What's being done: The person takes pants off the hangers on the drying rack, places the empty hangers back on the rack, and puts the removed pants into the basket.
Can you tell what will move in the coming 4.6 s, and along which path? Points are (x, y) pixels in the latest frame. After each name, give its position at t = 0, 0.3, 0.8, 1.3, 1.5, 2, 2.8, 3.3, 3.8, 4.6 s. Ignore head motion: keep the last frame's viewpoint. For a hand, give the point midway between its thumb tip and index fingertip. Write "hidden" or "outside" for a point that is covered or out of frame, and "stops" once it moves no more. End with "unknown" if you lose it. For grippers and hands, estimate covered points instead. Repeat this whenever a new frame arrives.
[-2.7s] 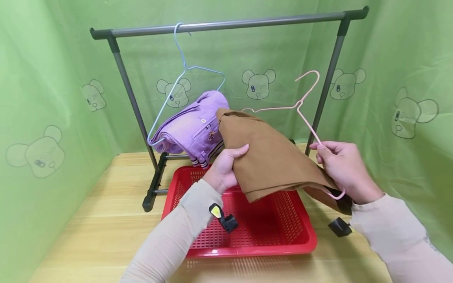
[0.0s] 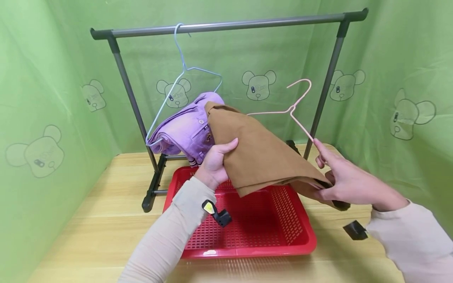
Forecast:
brown shorts: (264, 154) (264, 153) (262, 152) (259, 150) (258, 150) (255, 147) (250, 144) (253, 145) stops
pink wire hanger: (292, 111) (292, 111) (291, 113) (289, 119) (289, 119) (286, 118) (288, 119) (302, 116) (304, 111) (308, 105)
left hand: (252, 141) (252, 139) (250, 137) (246, 136) (245, 135) (241, 131) (234, 129) (231, 125) (229, 123) (232, 127)
right hand: (323, 166) (324, 166) (325, 166) (326, 167) (327, 167) (329, 165) (337, 166) (344, 167) (351, 167) (348, 158)

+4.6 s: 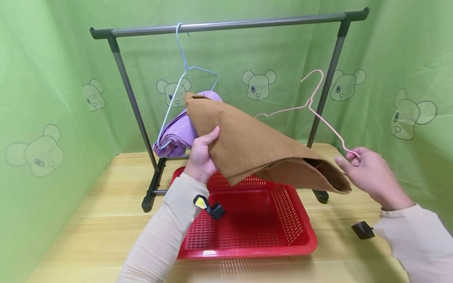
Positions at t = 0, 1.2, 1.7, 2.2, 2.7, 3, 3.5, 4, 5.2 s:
brown shorts: (256, 148) hidden (259, 158) (259, 161) (257, 163) (256, 164) (250, 165) (247, 166) (243, 171)
pink wire hanger: (309, 105) (311, 91) (312, 91) (313, 92) (313, 92) (312, 94) stops
right hand: (348, 158) (358, 146) stops

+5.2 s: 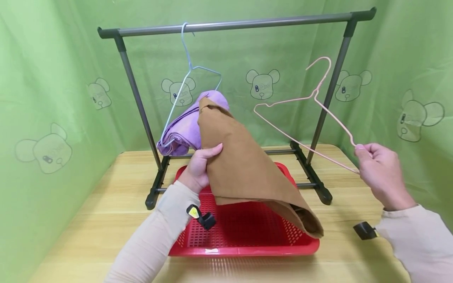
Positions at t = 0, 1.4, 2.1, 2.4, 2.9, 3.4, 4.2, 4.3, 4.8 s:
brown shorts: (246, 171) (242, 178) (240, 180) (239, 180) (238, 182) (236, 185) (235, 189) stops
left hand: (238, 145) (230, 155) (230, 156) (227, 154) (226, 156) (223, 159) (219, 160) stops

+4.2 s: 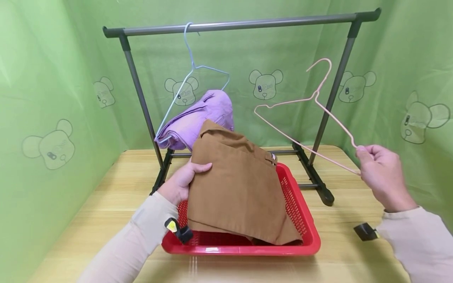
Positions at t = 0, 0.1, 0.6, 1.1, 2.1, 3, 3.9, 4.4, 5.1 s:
brown shorts: (236, 189) (236, 189) (235, 190) (233, 191) (231, 194) (231, 198) (235, 200) (237, 202) (239, 204)
left hand: (221, 159) (221, 159) (219, 158) (218, 162) (216, 165) (210, 162) (220, 161) (216, 174) (218, 175)

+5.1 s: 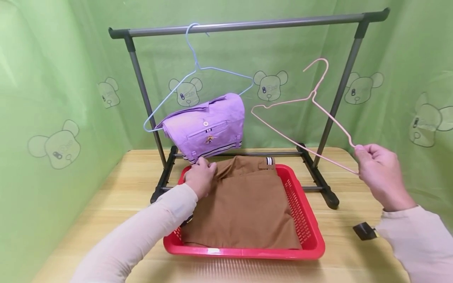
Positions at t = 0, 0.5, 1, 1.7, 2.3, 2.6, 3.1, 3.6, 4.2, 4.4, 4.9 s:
left hand: (220, 176) (225, 173) (229, 173) (230, 182) (231, 187) (232, 186) (231, 193) (230, 191) (225, 183) (223, 179) (212, 173)

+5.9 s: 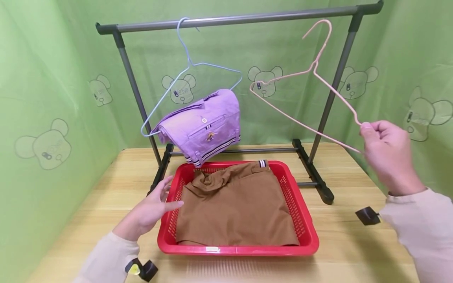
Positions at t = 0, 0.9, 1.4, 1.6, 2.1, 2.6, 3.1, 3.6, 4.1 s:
pink wire hanger: (314, 68) (317, 49) (317, 43) (315, 42) (315, 43) (313, 50) (309, 55) stops
left hand: (190, 188) (186, 199) stops
right hand: (369, 129) (372, 115) (368, 110) (367, 108) (366, 106) (363, 108) (358, 110) (357, 114) (363, 122)

